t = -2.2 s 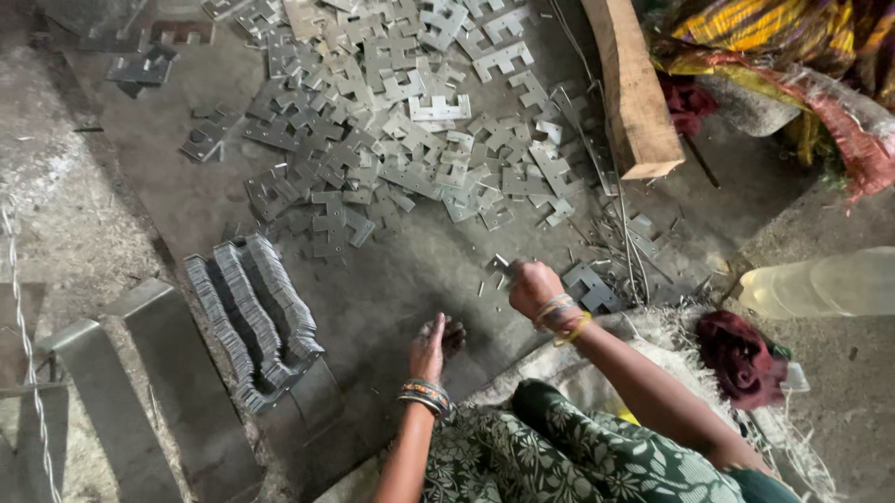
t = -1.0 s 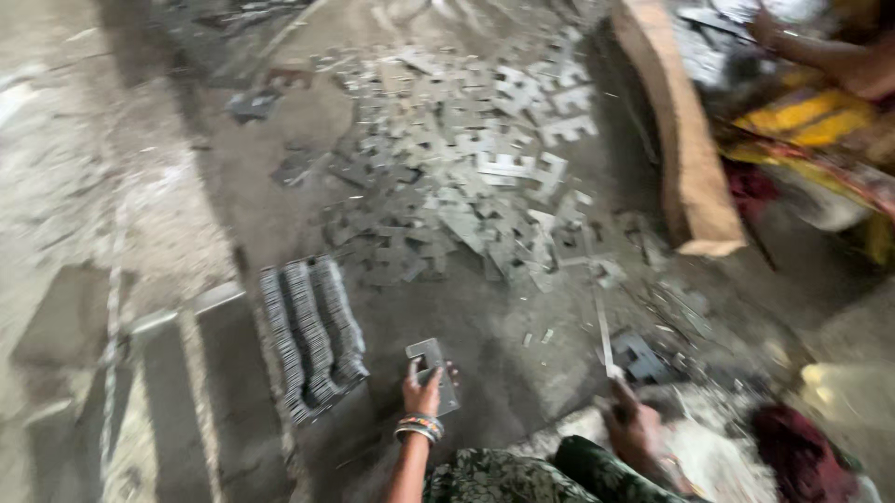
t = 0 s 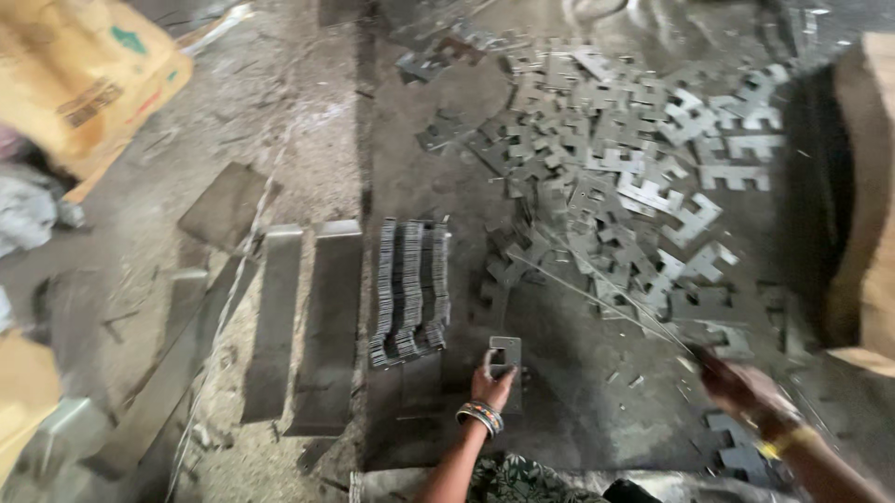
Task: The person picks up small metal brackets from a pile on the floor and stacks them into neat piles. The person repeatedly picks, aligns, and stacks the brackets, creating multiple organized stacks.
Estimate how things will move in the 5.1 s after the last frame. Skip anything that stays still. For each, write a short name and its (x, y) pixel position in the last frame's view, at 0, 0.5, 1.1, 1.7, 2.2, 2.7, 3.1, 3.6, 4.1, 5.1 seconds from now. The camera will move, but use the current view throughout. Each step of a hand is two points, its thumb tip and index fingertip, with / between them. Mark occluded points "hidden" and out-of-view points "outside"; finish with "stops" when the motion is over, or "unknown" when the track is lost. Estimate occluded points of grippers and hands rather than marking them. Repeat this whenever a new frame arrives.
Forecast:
bent wire hook tool: (608, 300) (664, 201) (657, 356) (774, 371) stops
bunch of E-shaped metal brackets: (505, 372) (512, 378) (511, 358) (511, 370) (531, 388) (539, 385) (543, 399) (532, 391) (521, 390) (505, 391)
left hand: (517, 364)/(504, 347) (528, 376)/(517, 363) (523, 357)/(515, 344) (519, 365)/(507, 343) (546, 382)/(522, 358) (532, 373)/(520, 354) (518, 349)/(557, 374) (508, 346)/(521, 366) (490, 348)/(516, 353) (483, 351)/(512, 359)
right hand: (694, 373)/(682, 342) (685, 289)/(691, 258) (694, 488)/(705, 450) (662, 401)/(655, 374) (625, 369)/(621, 348) (600, 386)/(599, 368) (575, 440)/(560, 428) (590, 381)/(593, 367) (614, 430)/(585, 399) (575, 383)/(565, 362)

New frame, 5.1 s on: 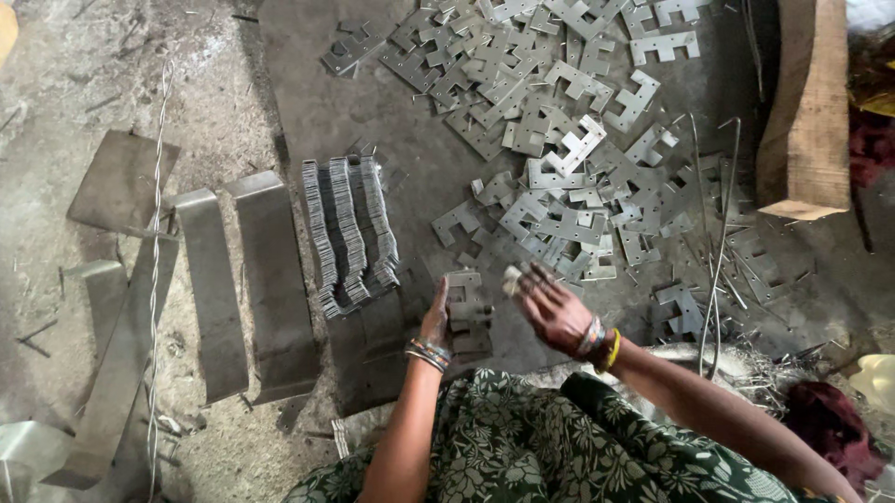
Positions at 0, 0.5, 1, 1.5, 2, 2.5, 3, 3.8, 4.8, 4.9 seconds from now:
bunch of E-shaped metal brackets: (468, 313) (489, 312) (491, 316) (496, 312) (495, 310) (495, 327) (498, 300) (488, 290) (486, 288) (492, 310)
left hand: (439, 280)/(470, 281) (484, 301)/(492, 298) (484, 295)/(495, 296) (485, 291)/(487, 286) (490, 289)/(498, 287) (482, 289)/(504, 301) (494, 274)/(499, 276) (485, 279)/(493, 280) (479, 289)/(490, 287) (477, 282)/(500, 288)
right hand: (531, 291)/(519, 272) (572, 251)/(573, 232) (547, 262)/(553, 242) (567, 262)/(579, 246) (571, 262)/(569, 248) (616, 195)/(619, 165) (589, 209)/(604, 179) (631, 212)/(660, 192) (627, 202)/(620, 190) (586, 237)/(580, 221)

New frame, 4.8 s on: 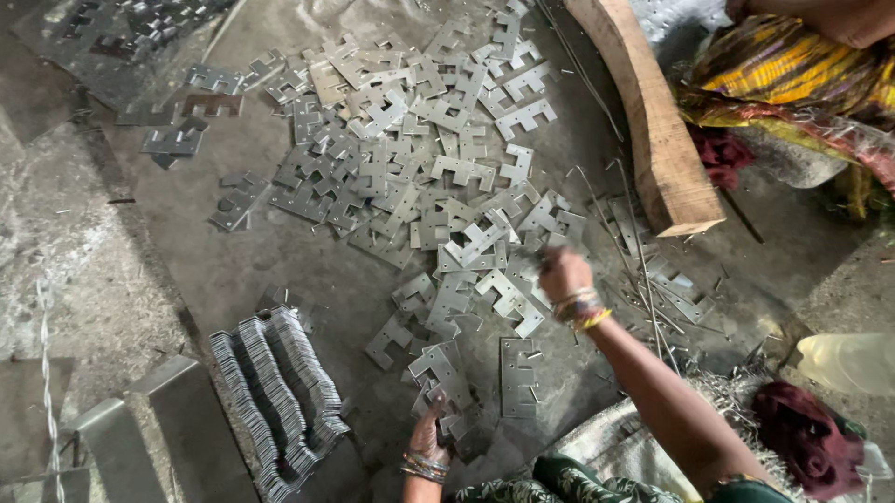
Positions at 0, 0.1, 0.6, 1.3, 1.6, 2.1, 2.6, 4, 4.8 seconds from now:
bunch of E-shaped metal brackets: (445, 388) (458, 411) (458, 404) (482, 415) (450, 405) (465, 420) (452, 397) (440, 381) (445, 386)
left hand: (438, 394)/(450, 385) (432, 388)/(459, 383) (434, 376)/(456, 373) (442, 384)/(467, 377) (425, 389)/(457, 373) (424, 376)/(454, 364) (426, 391)/(445, 369) (421, 376)/(445, 364) (421, 379)/(446, 368)
right hand: (544, 264)/(533, 255) (519, 310)/(508, 297) (553, 256)/(591, 223) (526, 320)/(510, 311) (532, 329)/(521, 307) (524, 331)/(511, 316) (520, 316)/(518, 301) (486, 239)/(465, 226) (500, 269)/(455, 230)

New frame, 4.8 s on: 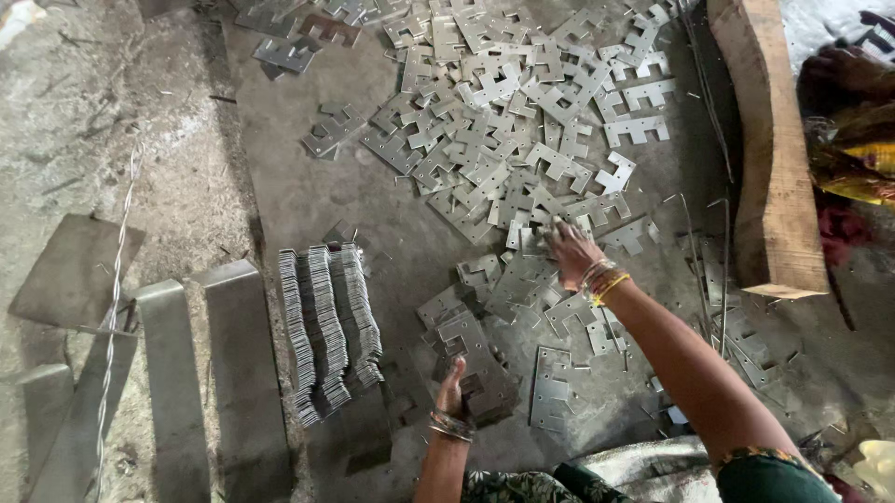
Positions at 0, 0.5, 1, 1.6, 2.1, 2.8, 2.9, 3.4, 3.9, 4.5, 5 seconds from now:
bunch of E-shaped metal brackets: (478, 367) (480, 380) (475, 382) (458, 378) (472, 384) (474, 427) (472, 431) (406, 409) (359, 410) (356, 404) (358, 401)
left hand: (459, 354)/(482, 351) (465, 363)/(482, 355) (442, 346)/(457, 336) (421, 359)/(459, 350) (430, 362)/(465, 356) (454, 397)/(487, 387) (461, 392)/(483, 384) (390, 433)/(390, 408) (284, 407)/(283, 394) (253, 405)/(277, 378) (339, 403)/(271, 369)
right hand: (568, 272)/(537, 221) (556, 296)/(536, 279) (530, 284)/(514, 264) (525, 302)/(506, 295) (539, 273)/(518, 246) (507, 403)/(473, 411) (494, 417)/(465, 411) (460, 395)/(431, 350) (390, 394)/(392, 340) (359, 367)/(385, 312) (366, 397)/(385, 323)

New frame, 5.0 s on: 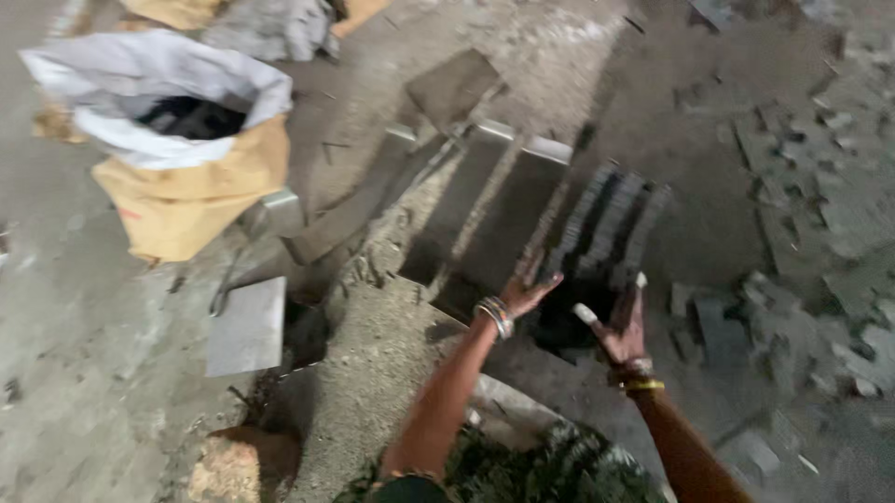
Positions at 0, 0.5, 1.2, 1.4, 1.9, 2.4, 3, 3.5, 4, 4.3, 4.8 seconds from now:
row of upright stacked brackets: (607, 228) (607, 228) (606, 238) (605, 242) stops
bunch of E-shaped metal brackets: hidden hidden hidden hidden hidden hidden (676, 352) (744, 451) (717, 425) (722, 393) (701, 392)
left hand: (570, 295)/(535, 235) (529, 327)/(528, 261) (552, 257)/(550, 256) (557, 260)/(546, 254) (673, 404)/(639, 336) (629, 358)/(651, 343) (657, 362)/(666, 356) (748, 417)/(749, 418) (729, 417)/(712, 386) (731, 398)/(714, 375) (712, 360)/(708, 372)
right hand: (578, 311)/(638, 273) (585, 345)/(626, 298) (563, 321)/(639, 270) (601, 317)/(649, 262) (836, 462)/(829, 417) outside/(808, 484) outside outside outside/(892, 502) (855, 468)/(892, 436) (844, 456)/(847, 408)

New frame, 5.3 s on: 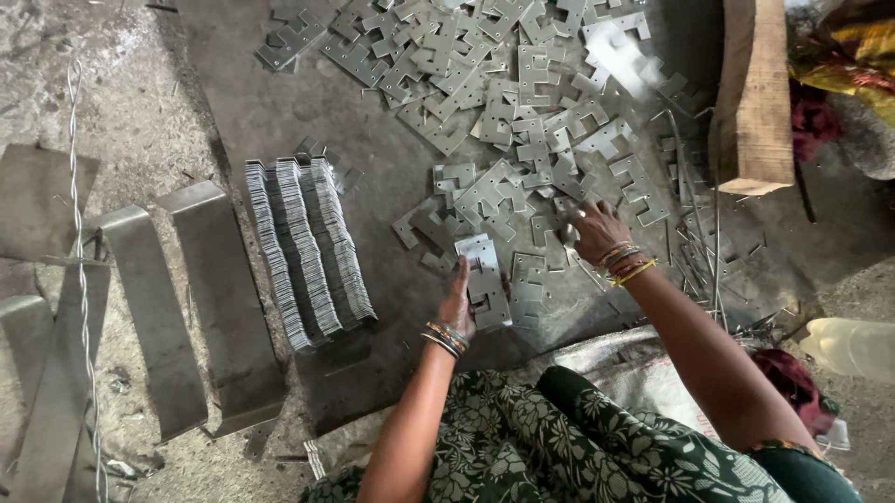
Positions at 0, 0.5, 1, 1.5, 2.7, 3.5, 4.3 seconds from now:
bunch of E-shaped metal brackets: (484, 282) (489, 292) (485, 293) (479, 294) (445, 325) (444, 312) (440, 304)
left hand: (460, 264)/(479, 261) (470, 270)/(481, 258) (455, 270)/(489, 273) (442, 272)/(471, 273) (410, 298)/(457, 297) (416, 298)/(445, 292) (411, 300)/(438, 290)
right hand: (580, 243)/(562, 220) (567, 240)/(568, 226) (581, 244)/(593, 222) (549, 289)/(512, 286) (515, 204)/(494, 190) (490, 243)/(476, 217) (467, 244)/(468, 215)

